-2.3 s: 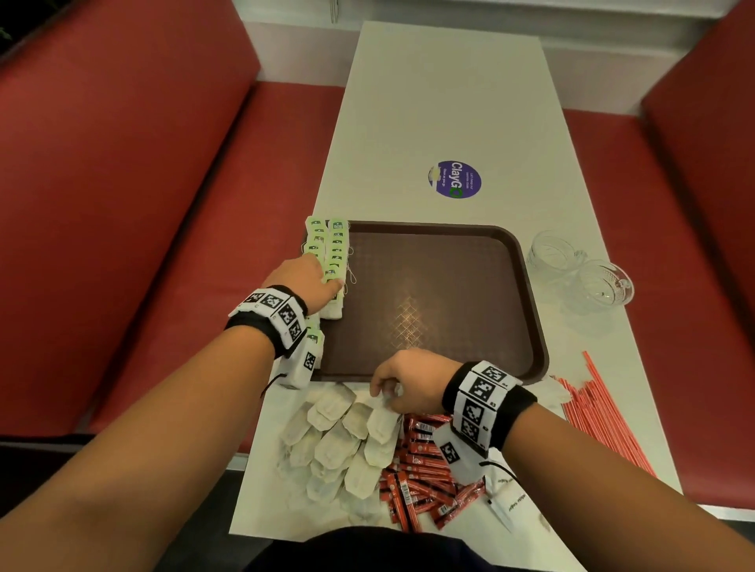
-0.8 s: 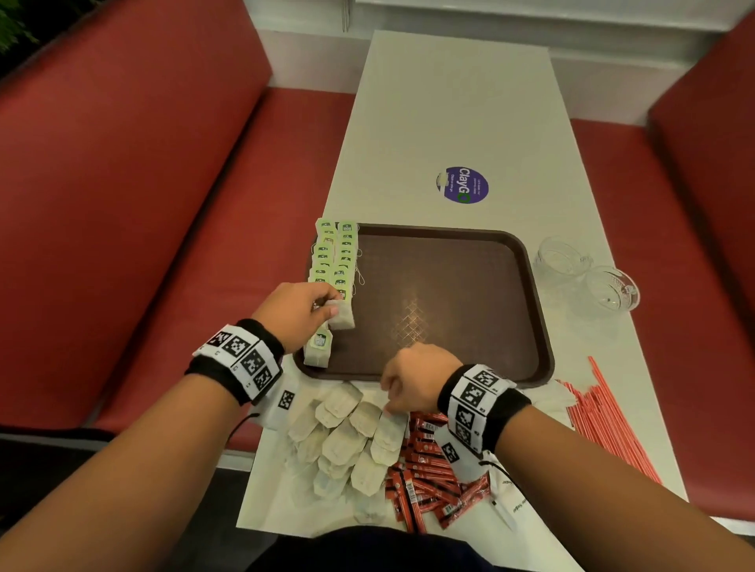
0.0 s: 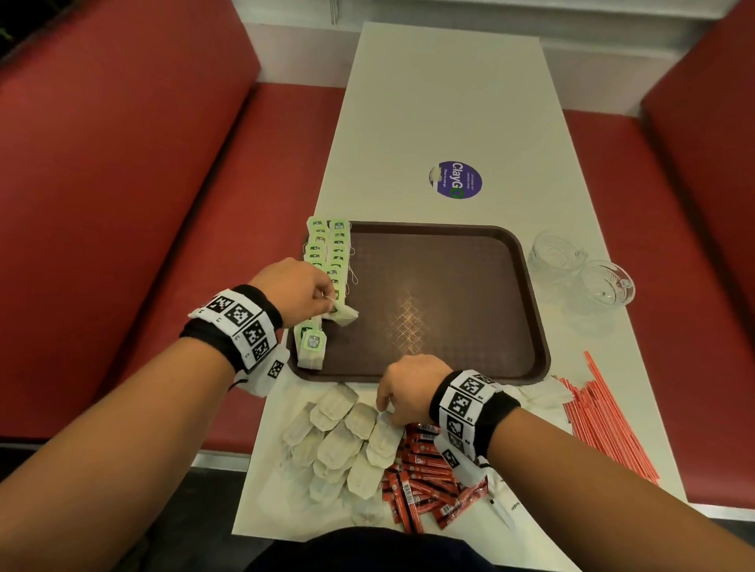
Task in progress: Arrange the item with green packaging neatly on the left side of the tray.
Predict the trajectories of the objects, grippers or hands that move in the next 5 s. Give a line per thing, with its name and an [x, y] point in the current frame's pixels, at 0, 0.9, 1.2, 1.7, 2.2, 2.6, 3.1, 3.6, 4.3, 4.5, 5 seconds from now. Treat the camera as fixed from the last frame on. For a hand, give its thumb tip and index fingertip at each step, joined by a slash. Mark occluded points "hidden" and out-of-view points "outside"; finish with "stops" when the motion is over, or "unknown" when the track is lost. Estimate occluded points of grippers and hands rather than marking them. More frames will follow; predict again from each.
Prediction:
tea bag with green tag: [386, 433] [385, 428] [380, 417] [384, 363] [385, 345] [362, 339] [331, 332] stops
tea bag with green tag: [361, 421] [361, 421] [361, 421] [361, 421] [361, 421] [361, 421] [361, 421] [361, 421] [361, 421] [357, 414] [379, 388]
left hand: [331, 303]/[331, 301] [341, 301]/[327, 283] [350, 306]/[326, 294] [329, 345]/[304, 339] [325, 332]/[300, 337] [335, 336]/[371, 312] [325, 319]/[333, 321] [331, 312]/[330, 305] [351, 311]/[330, 314] [343, 369]/[340, 363] [331, 409]/[341, 399]
right hand: [387, 418]/[379, 410] [397, 408]/[391, 408] [392, 399]/[386, 394] [398, 364]/[401, 363] [395, 357]/[396, 354] [377, 333]/[373, 346] [365, 363]/[362, 358] [369, 454]/[373, 415] [356, 447]/[369, 415] [361, 427]/[366, 420] [378, 394]/[392, 401]

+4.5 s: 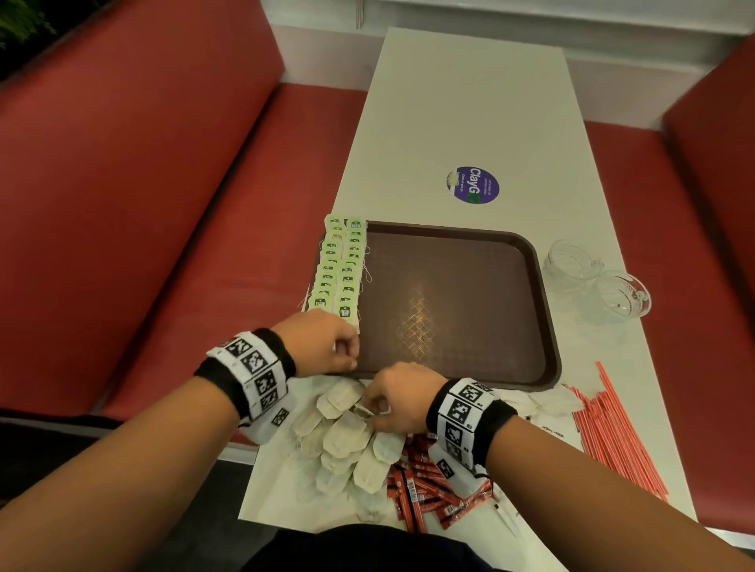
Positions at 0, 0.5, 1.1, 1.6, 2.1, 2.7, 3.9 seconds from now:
tea bag with green tag: [340, 397] [348, 399] [369, 356] [346, 339] [353, 335] hidden hidden
tea bag with green tag: [367, 409] [390, 384] [385, 350] [404, 337] [403, 343] [393, 341] [352, 342]
left hand: [355, 364]/[352, 358] [340, 403]/[351, 394] [366, 344]/[368, 347] [341, 324]/[345, 327] [357, 339]/[354, 324] [388, 329]/[384, 330] [361, 321]/[345, 316]
right hand: [370, 423]/[374, 416] [388, 390]/[402, 397] [376, 360]/[379, 362] [402, 344]/[406, 340] [398, 350]/[402, 350] [387, 342]/[394, 348] [399, 470]/[394, 427]

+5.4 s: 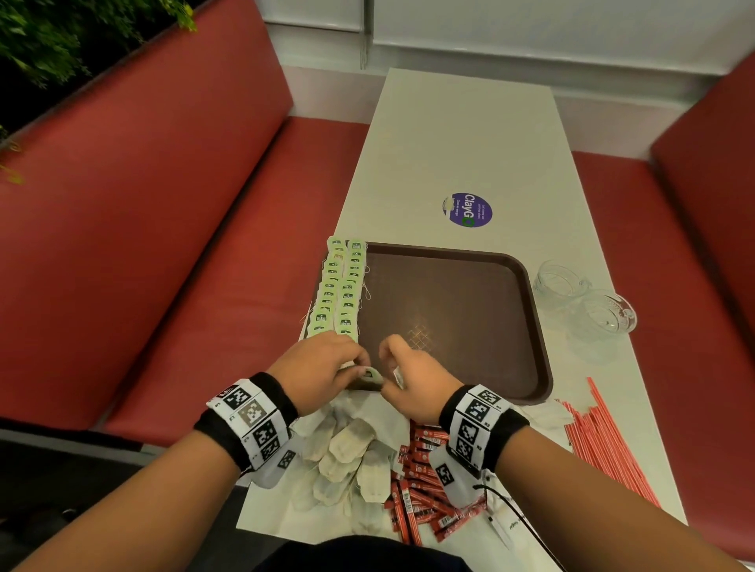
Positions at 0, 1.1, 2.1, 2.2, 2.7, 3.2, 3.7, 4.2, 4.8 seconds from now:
tea bag with green tag: [367, 376] [350, 363] hidden hidden [345, 354] stops
tea bag with green tag: [399, 377] [401, 363] [384, 345] [386, 340] [376, 259] [377, 252] stops
tea bag with green tag: hidden [375, 478] [375, 478] [375, 478] [375, 478] [383, 458] [393, 416] [391, 383] [405, 368]
tea bag with green tag: hidden [351, 441] [351, 441] [351, 441] [351, 441] [351, 441] [351, 441] [354, 434] [366, 395]
left hand: [365, 367]/[366, 368] [358, 349]/[341, 345] [379, 359]/[377, 349] [380, 344]/[380, 341] [370, 250]/[369, 246] [365, 244]/[362, 239] [392, 245]/[383, 250] [366, 421]/[368, 409] [374, 395]/[374, 396]
right hand: [380, 381]/[382, 364] [394, 371]/[396, 365] [382, 353]/[381, 357] [377, 351]/[380, 348] [374, 438]/[384, 418] [381, 437]/[391, 431] [393, 407]/[392, 401] [409, 382]/[392, 385] [404, 378]/[413, 379]

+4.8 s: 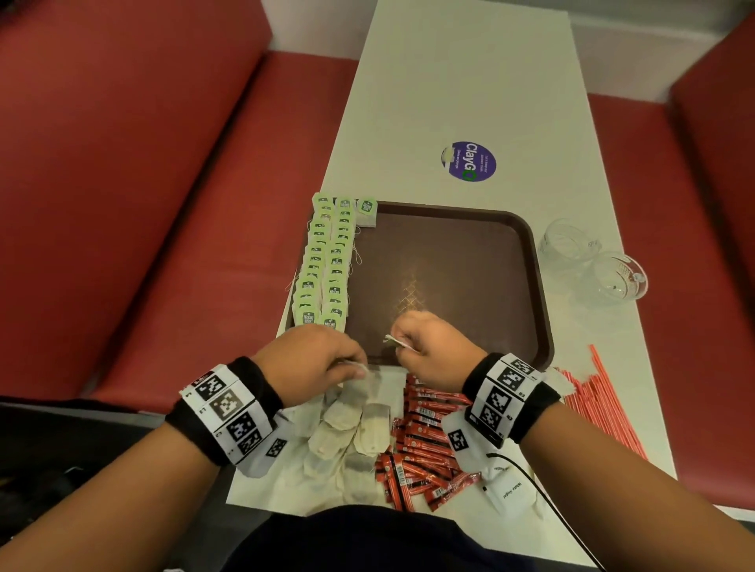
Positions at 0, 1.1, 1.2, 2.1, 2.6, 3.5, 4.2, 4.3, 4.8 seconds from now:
tea bag with green tag: [399, 342] [425, 282] [423, 285] [418, 279] [413, 264] [365, 223] [371, 233] [370, 233] [365, 226]
tea bag with green tag: [357, 369] [368, 219] [368, 216] [369, 209] [370, 204] hidden hidden hidden hidden
tea bag with green tag: [373, 430] [373, 430] [373, 430] [373, 430] [373, 430] [373, 430] [381, 405] [381, 403] [396, 362]
left hand: [365, 372]/[365, 371] [360, 222]/[359, 212] [358, 215]/[356, 200] [379, 212]/[359, 210] [413, 261]/[411, 260] [365, 209]/[365, 210] [376, 220]/[361, 216] [377, 218]/[361, 215] [379, 305]/[367, 306]
right hand: [397, 351]/[407, 353] [419, 287]/[426, 287] [419, 289]/[423, 294] [412, 281]/[415, 280] [403, 268]/[408, 272] [377, 416]/[376, 401] [391, 391]/[389, 377] [395, 386]/[393, 375] [410, 367]/[414, 359]

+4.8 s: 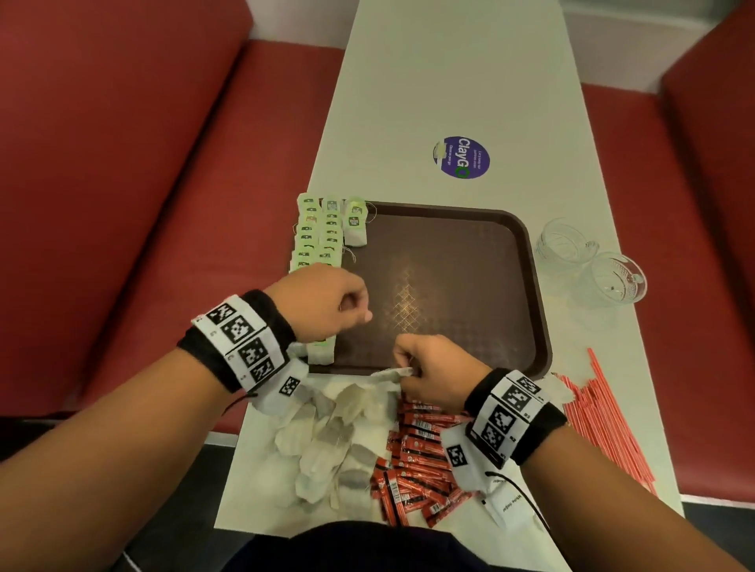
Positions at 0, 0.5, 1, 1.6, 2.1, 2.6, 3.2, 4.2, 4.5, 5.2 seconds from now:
tea bag with green tag: [390, 375] [388, 374] [418, 373] [413, 336] [418, 311] [422, 293] [409, 286] [398, 277] [387, 287] [354, 244]
tea bag with green tag: [350, 405] [358, 400] [364, 396] [386, 348] [396, 305] [356, 244] [360, 240] [357, 226] [357, 226] hidden
left hand: [371, 316]/[359, 317] [370, 421]/[363, 387] [362, 389]/[363, 391] [381, 342]/[390, 337] [389, 299]/[388, 300] [350, 232]/[350, 229] [372, 223]/[349, 216] [403, 280]/[393, 271] [381, 280]/[378, 277] [354, 233]/[350, 222]
right hand: [405, 379]/[409, 372] [395, 384]/[409, 380] [417, 373]/[416, 375] [389, 344]/[390, 342] [383, 319]/[388, 318] [410, 297]/[413, 294] [399, 292]/[405, 293] [393, 277]/[400, 284] [382, 299]/[385, 293] [351, 410]/[378, 378]

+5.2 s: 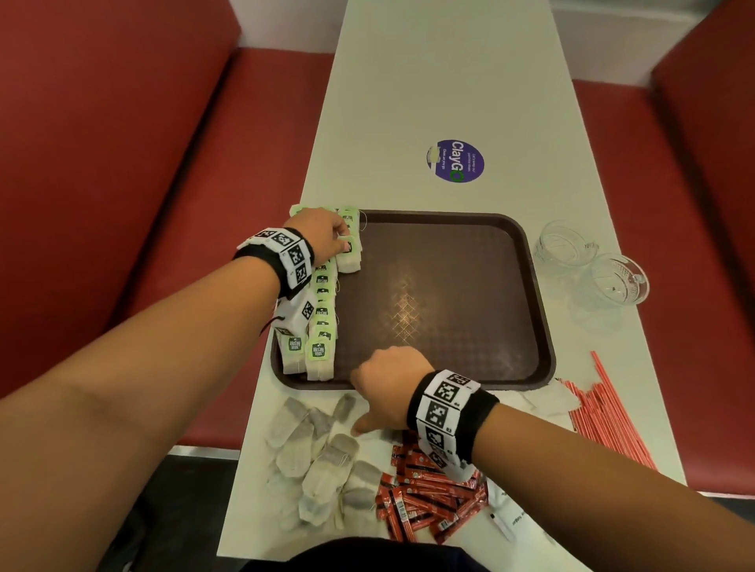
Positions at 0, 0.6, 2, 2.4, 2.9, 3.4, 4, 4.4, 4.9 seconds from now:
tea bag with green tag: [377, 422] [377, 421] [392, 370] [385, 338] [401, 320] [404, 307] [393, 323] [398, 308] [378, 314]
tea bag with green tag: [342, 412] [342, 412] [344, 375] [357, 351] [376, 315] [349, 274] [353, 267] stops
left hand: [349, 244]/[345, 233] [366, 244]/[341, 233] [341, 365]/[340, 367] [356, 343]/[362, 338] [373, 309]/[372, 311] [350, 262]/[348, 257] [372, 237]/[343, 237] [381, 224]/[360, 231] [375, 311]/[376, 308]
right hand: [353, 428]/[379, 394] [374, 428]/[388, 406] [394, 386]/[389, 368] [355, 352]/[363, 341] [370, 325]/[376, 325] [400, 313]/[403, 314] [388, 323]/[389, 327] [395, 311]/[395, 315] [377, 320]/[381, 328]

